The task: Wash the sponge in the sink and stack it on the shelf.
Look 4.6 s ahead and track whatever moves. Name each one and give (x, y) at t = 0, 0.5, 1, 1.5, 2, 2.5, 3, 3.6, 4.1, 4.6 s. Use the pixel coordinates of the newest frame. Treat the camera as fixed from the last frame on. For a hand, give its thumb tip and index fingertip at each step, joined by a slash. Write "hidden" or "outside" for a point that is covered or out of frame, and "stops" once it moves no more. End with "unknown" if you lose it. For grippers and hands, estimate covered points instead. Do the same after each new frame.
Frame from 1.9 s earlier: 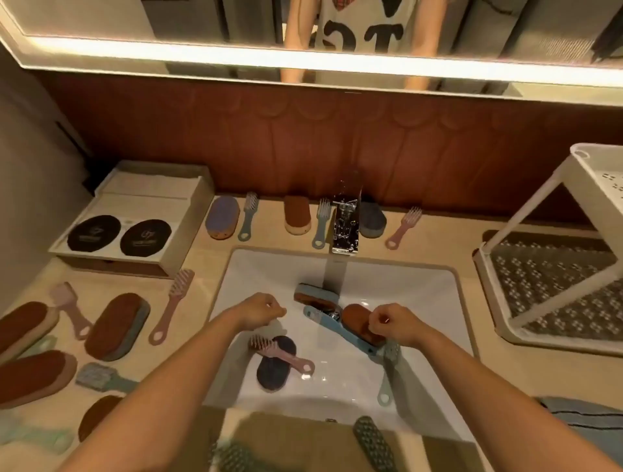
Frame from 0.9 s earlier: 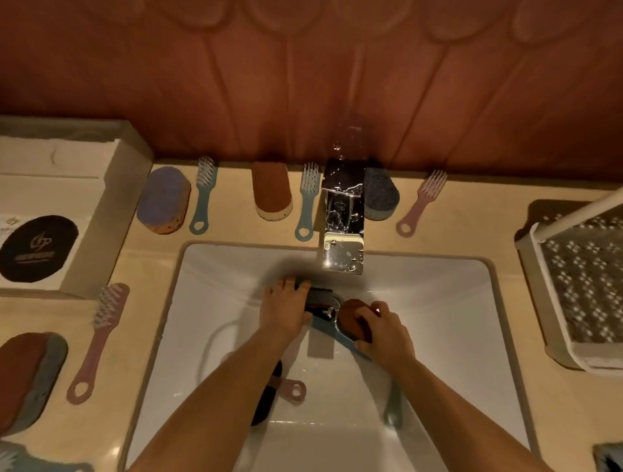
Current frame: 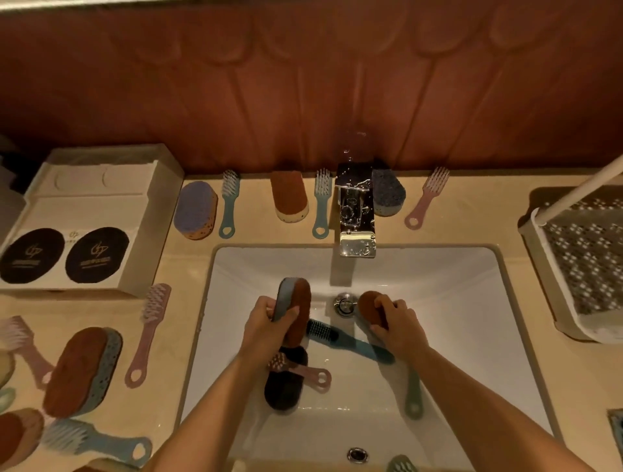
blue sponge with brown pad: (293, 309) (298, 340) (297, 337) (275, 325) (264, 304) (337, 264) (555, 121) outside outside outside
blue sponge with brown pad: (372, 309) (356, 339) (328, 340) (308, 328) (272, 348) (336, 311) (551, 191) outside outside outside
left hand: (295, 304)/(284, 308) (309, 334)/(299, 324) (293, 338)/(298, 313) (296, 354)/(295, 309) (246, 383)/(274, 292) (337, 293)/(317, 221) outside outside outside outside
right hand: (370, 323)/(378, 300) (356, 344)/(363, 318) (325, 348)/(336, 305) (294, 340)/(304, 299) (248, 350)/(259, 269) (358, 291)/(355, 258) outside outside outside outside

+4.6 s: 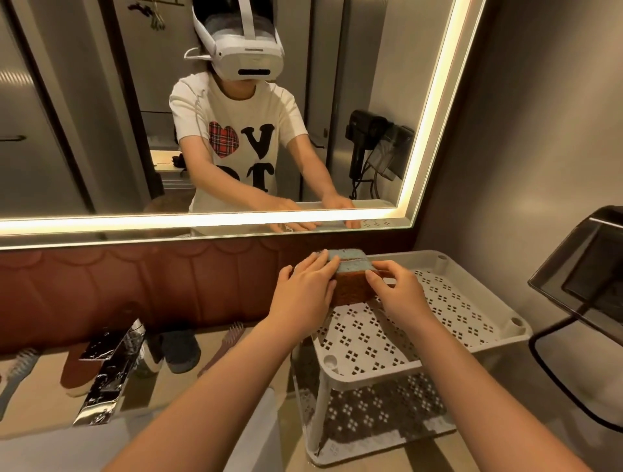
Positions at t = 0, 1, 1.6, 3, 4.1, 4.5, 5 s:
yellow sponge with brown pad: (79, 371) (79, 371) (79, 371) (60, 367) outside outside outside
blue sponge with dark and brown pads: (180, 349) (180, 349) (180, 349) (202, 346) outside outside outside
left hand: (335, 275)/(339, 246) (118, 363)/(134, 368) (11, 401)/(14, 412) (65, 359)/(56, 377) outside outside outside
right hand: (366, 268)/(367, 261) (177, 358)/(168, 349) (164, 380)/(181, 358) (200, 348)/(226, 328) (9, 433)/(45, 428) (14, 430)/(26, 440) outside

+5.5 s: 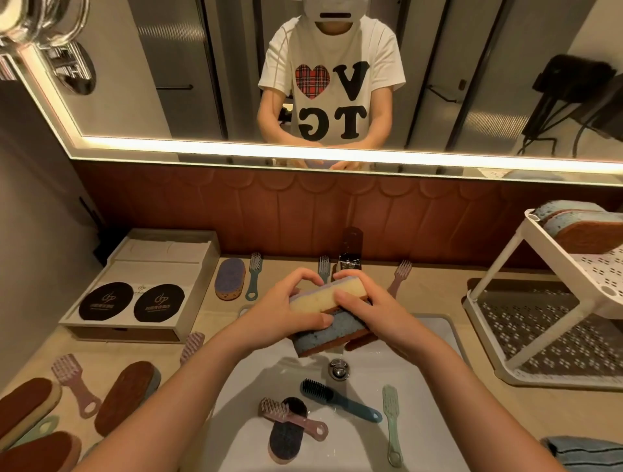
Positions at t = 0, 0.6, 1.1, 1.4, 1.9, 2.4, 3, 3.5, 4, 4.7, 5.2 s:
yellow sponge with brown pad: (329, 296) (351, 287) (366, 290) (384, 287) (437, 253) (541, 212) (559, 237) (550, 239) (547, 241) (569, 238) (569, 238)
blue sponge with dark and brown pads: (332, 333) (356, 321) (384, 331) (411, 327) (491, 285) outside outside outside outside outside hidden
left hand: (336, 317)/(328, 284) (353, 270)/(350, 287) (382, 282)/(381, 308) (409, 279)/(404, 306) (471, 253)/(459, 242) (604, 203)/(572, 191) outside/(589, 217) outside/(600, 215) outside/(594, 218) (491, 267)/(479, 265) (290, 304)/(286, 307)
right hand: (332, 289)/(328, 276) (354, 274)/(349, 290) (384, 284)/(370, 307) (402, 281)/(394, 303) (501, 255)/(487, 237) outside outside outside outside (503, 257)/(496, 255) (357, 320)/(351, 321)

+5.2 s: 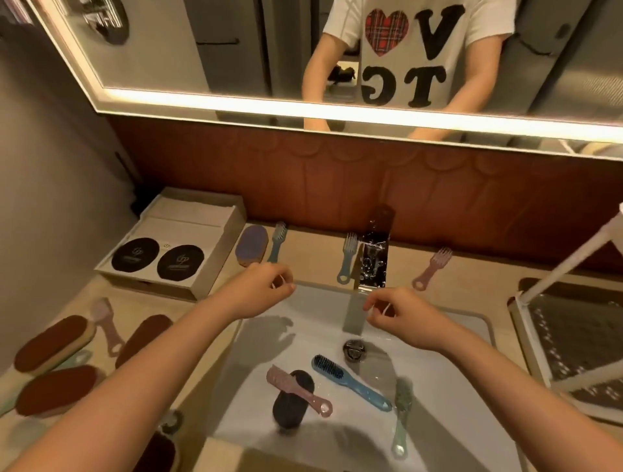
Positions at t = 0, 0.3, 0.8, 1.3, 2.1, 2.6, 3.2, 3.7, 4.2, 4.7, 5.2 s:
orange sponge with purple pad: (251, 245) (251, 245) (251, 245) (251, 245) (257, 247) (270, 318) (319, 358) (360, 373) (375, 371) (389, 359) (387, 353)
orange sponge with dark and brown pads: (293, 400) (293, 400) (293, 400) (298, 367) (311, 322) (320, 334) (379, 362) (392, 373) (407, 380) (397, 406) (407, 393)
pink scrub brush: (299, 391) (299, 391) (299, 391) (310, 385) (350, 407) stops
left hand: (295, 284)/(292, 286) (242, 299)/(239, 297) (238, 300)/(237, 289) (248, 279)/(244, 266) (264, 252)/(250, 256) (263, 333)/(285, 329) (321, 343)/(338, 352) (363, 350)/(392, 363) (412, 385)/(404, 366) (407, 380)/(386, 341) (414, 351)/(385, 330)
right hand: (366, 312)/(361, 311) (315, 345)/(315, 343) (288, 378)/(288, 365) (300, 353)/(306, 352) (312, 309)/(325, 300) (329, 319)/(333, 303) (387, 332)/(366, 335) (403, 340)/(382, 335) (424, 341)/(410, 329) (395, 356)/(393, 340) (423, 338)/(409, 339)

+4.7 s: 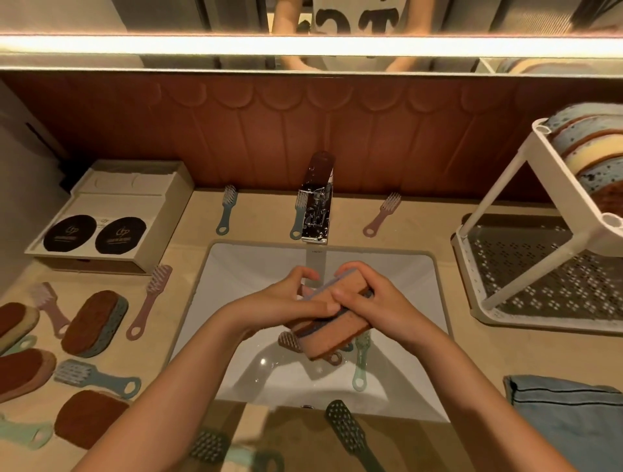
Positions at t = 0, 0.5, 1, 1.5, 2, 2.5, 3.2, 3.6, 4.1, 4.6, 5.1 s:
orange sponge with purple pad: (331, 295) (327, 289) (350, 281) (377, 261) (464, 189) outside outside outside outside outside outside
orange sponge with dark and brown pads: (335, 333) (342, 320) (354, 324) (374, 304) (429, 235) outside outside outside outside outside outside
left hand: (340, 307)/(327, 279) (344, 279)/(323, 268) (354, 275)/(349, 299) (379, 255)/(370, 278) (438, 193)/(419, 181) outside outside outside outside outside outside
right hand: (330, 288)/(330, 275) (354, 268)/(346, 273) (360, 271)/(349, 289) (377, 253)/(365, 276) (458, 195)/(453, 169) outside outside outside outside outside outside

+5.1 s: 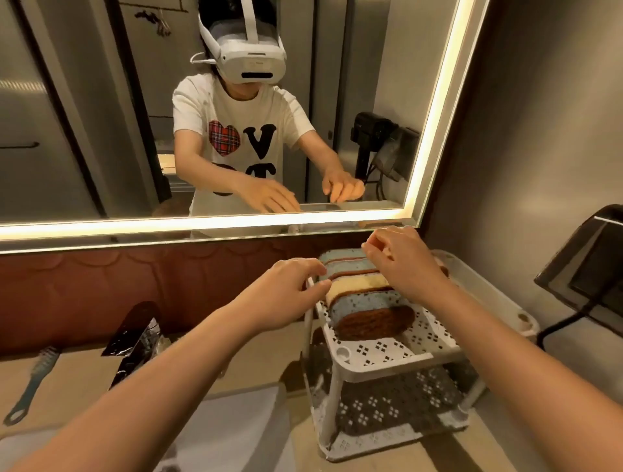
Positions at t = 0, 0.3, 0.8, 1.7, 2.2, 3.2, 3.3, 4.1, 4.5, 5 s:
left hand: (334, 280)/(333, 266) (225, 345)/(235, 334) outside outside outside outside outside outside outside outside
right hand: (363, 241)/(364, 248) (250, 297)/(255, 303) (21, 453)/(34, 460) outside outside outside outside outside outside outside

